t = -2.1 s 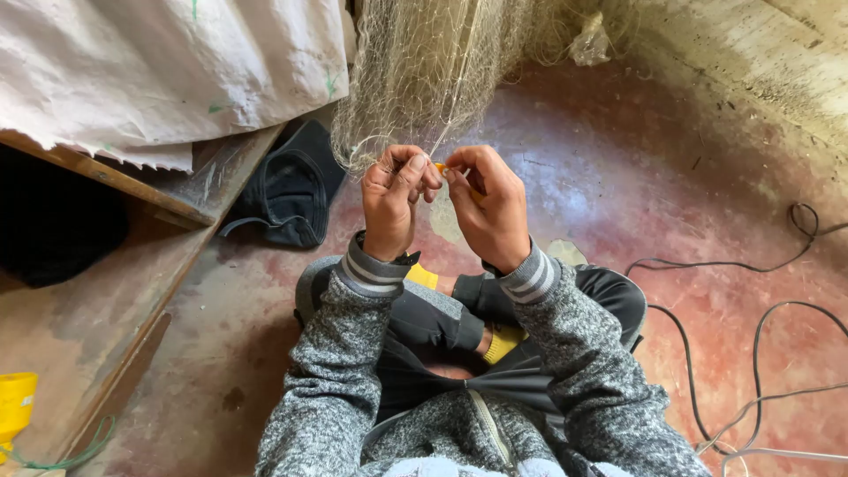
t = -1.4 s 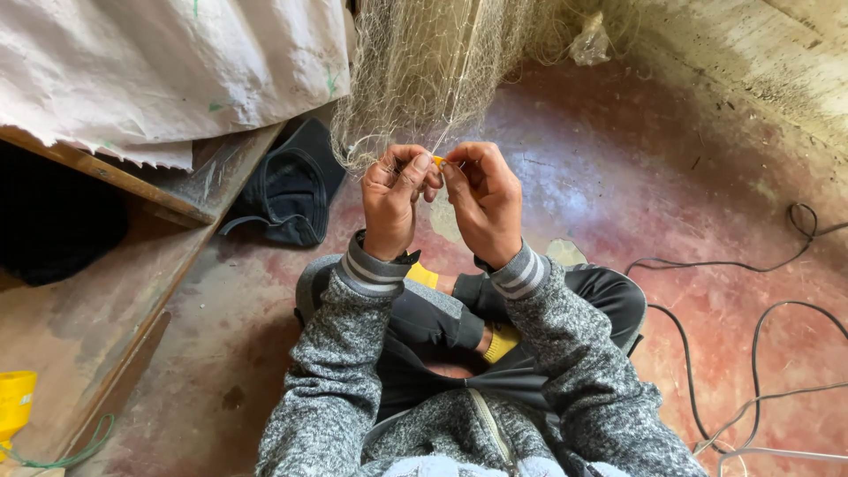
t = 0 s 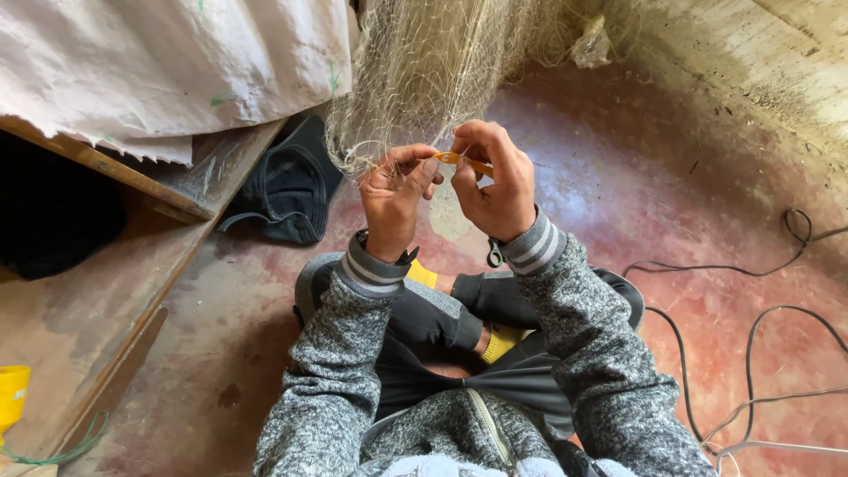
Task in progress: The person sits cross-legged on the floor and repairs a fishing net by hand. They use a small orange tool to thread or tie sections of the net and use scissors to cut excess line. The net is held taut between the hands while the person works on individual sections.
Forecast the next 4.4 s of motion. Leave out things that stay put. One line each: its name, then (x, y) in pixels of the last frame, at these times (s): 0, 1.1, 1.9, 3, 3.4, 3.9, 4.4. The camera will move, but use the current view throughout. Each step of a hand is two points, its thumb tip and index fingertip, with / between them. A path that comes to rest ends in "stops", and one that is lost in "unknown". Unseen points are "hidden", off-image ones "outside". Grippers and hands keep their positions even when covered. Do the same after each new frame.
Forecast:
orange netting needle: (466, 163) (442, 147) (453, 156) (444, 155) (445, 150) (481, 145) (526, 149)
right hand: (466, 156)/(457, 134) (457, 141)/(448, 122) (453, 146)/(446, 134) (453, 152)/(449, 114) (455, 148)/(436, 116) (499, 142)/(499, 138) (495, 150)/(499, 133)

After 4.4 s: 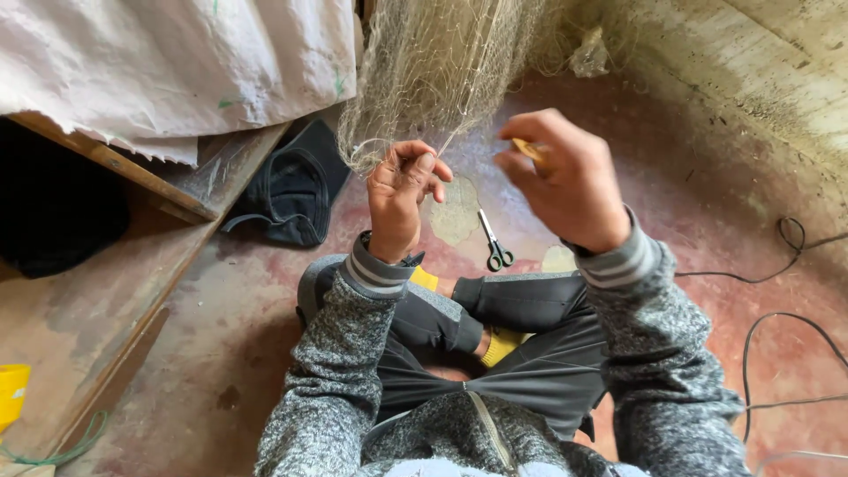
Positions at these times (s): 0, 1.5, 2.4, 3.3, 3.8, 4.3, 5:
orange netting needle: (530, 151) hidden hidden (505, 182) (458, 148) (457, 198) (456, 267)
translucent fishing net: (431, 73) (432, 79) (432, 79) (440, 78) (430, 80) (447, 81) (445, 75)
left hand: (428, 159)/(429, 157) (442, 161)/(442, 168) (440, 163)/(441, 172) (417, 173)/(430, 190) (431, 178)/(441, 195) (435, 177)/(450, 190) (438, 177)/(442, 190)
right hand: (500, 151)/(504, 135) (512, 266)/(470, 263) (468, 307)/(433, 304) (490, 167)/(486, 163) (466, 145)/(468, 139) (386, 341)/(395, 350) (465, 275)/(449, 270)

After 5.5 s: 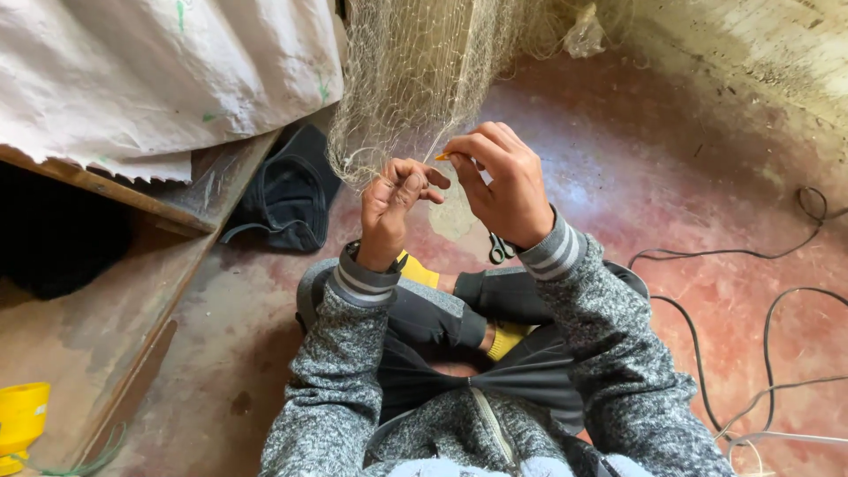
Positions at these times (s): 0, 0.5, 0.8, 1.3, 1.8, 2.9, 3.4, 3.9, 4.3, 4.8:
orange netting needle: (447, 158) (455, 165) (445, 169) (504, 261) (555, 254) (500, 284) (519, 96) (477, 43) (461, 93) (447, 153)
translucent fishing net: (416, 77) (417, 76) (414, 77) (413, 74) (414, 75) (412, 74) (409, 75) (398, 83) (398, 81) (413, 69)
left hand: (415, 175)/(423, 190) (417, 178)/(425, 196) (421, 183)/(426, 196) (401, 178)/(406, 184) (415, 183)/(406, 167) (411, 186)/(409, 192) (416, 185)/(419, 189) (415, 185)/(421, 188) (414, 181)/(417, 180) (421, 175)/(426, 163)
right hand: (454, 152)/(449, 155) (448, 167)/(442, 158) (425, 184)/(424, 181) (505, 267)/(493, 261) (555, 254)/(544, 244) (488, 284)/(470, 282) (486, 97)/(464, 107) (447, 49)/(420, 50) (428, 102)/(400, 84) (401, 173)/(376, 150)

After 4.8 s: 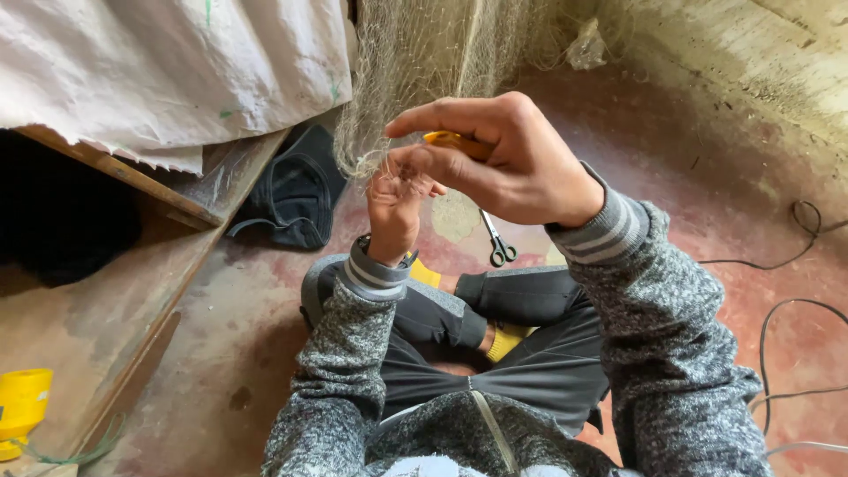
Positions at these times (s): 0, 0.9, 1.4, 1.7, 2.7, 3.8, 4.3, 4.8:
orange netting needle: (454, 142) (468, 155) (493, 160) (490, 160) (533, 172) (460, 136) (484, 124) (449, 157)
translucent fishing net: (421, 69) (430, 76) (458, 74) (454, 75) (469, 67) (436, 61) (414, 66) (418, 69)
left hand: (426, 171)/(431, 159) (414, 170)/(427, 159) (436, 161)/(429, 158) (411, 146)/(418, 141) (424, 163)/(428, 164) (407, 150)/(422, 167) (396, 143)/(411, 162) (409, 147)/(427, 162)
right hand: (411, 158)/(387, 138) (449, 163)/(432, 144) (471, 165)/(464, 165) (471, 162)/(466, 166) (511, 169)/(521, 123) (485, 120)/(462, 123) (492, 120)/(479, 119) (466, 146)/(464, 155)

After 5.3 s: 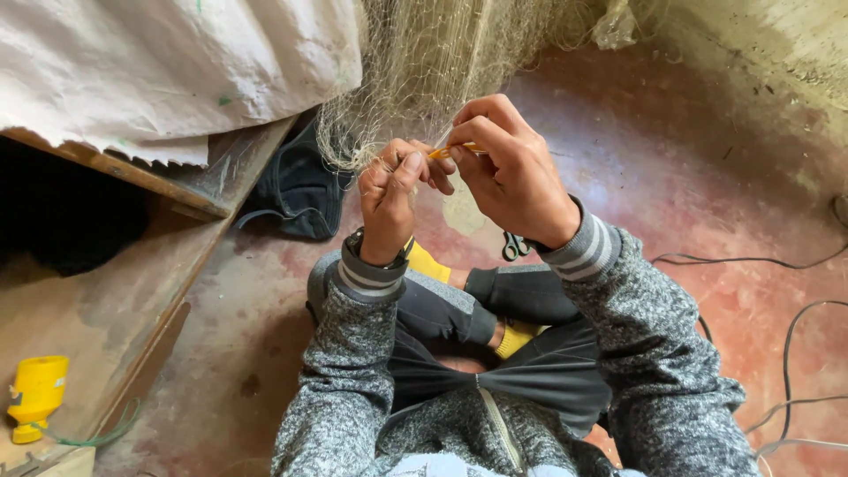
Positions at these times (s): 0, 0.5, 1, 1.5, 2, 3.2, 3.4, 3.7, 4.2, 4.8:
orange netting needle: (454, 150) (418, 159) (449, 162) (449, 158) (449, 154) (435, 158) (438, 152) (437, 154) (453, 160) (411, 176)
right hand: (458, 145)/(452, 143) (431, 165)/(412, 143) (454, 158)/(454, 157) (458, 136)/(436, 139) (445, 151)/(439, 152) (454, 155)/(439, 154) (448, 157)/(440, 156) (445, 157)/(437, 154) (431, 163)/(429, 162) (421, 174)/(406, 171)

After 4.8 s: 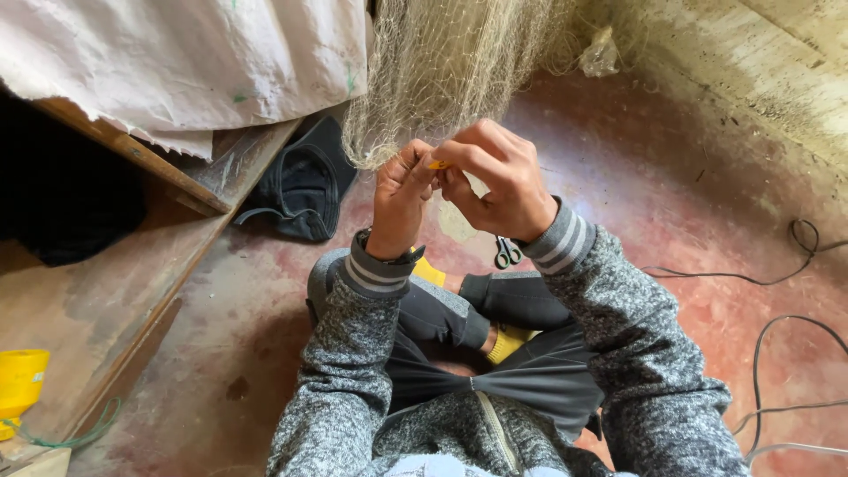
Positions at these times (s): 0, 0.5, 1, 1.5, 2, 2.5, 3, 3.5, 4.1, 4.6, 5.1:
orange netting needle: (439, 164) (431, 161) (448, 156) (649, 135) (531, 218) hidden hidden hidden (520, 270) (581, 293) (570, 303)
translucent fishing net: (440, 69) (438, 71) (437, 73) (436, 70) (441, 73) (442, 73) (449, 71) (455, 71) (453, 66) (454, 59) (452, 52)
left hand: (431, 156)/(438, 174) (431, 152)/(433, 167) (429, 152)/(434, 171) (406, 154)/(433, 168) (406, 152)/(429, 165) (414, 154)/(429, 167) (457, 153)/(457, 154) (454, 148)/(455, 164) (421, 136)/(440, 138) (398, 152)/(423, 170) (401, 154)/(431, 162)
right hand: (448, 163)/(434, 159) (446, 160)/(432, 154) (433, 162)/(431, 164) (653, 146)/(686, 125) (508, 221)/(493, 217) (491, 273)/(468, 272) (466, 286)/(443, 283) (467, 292)/(437, 291) (507, 271)/(499, 261) (547, 282)/(557, 284) (566, 329)/(549, 333)

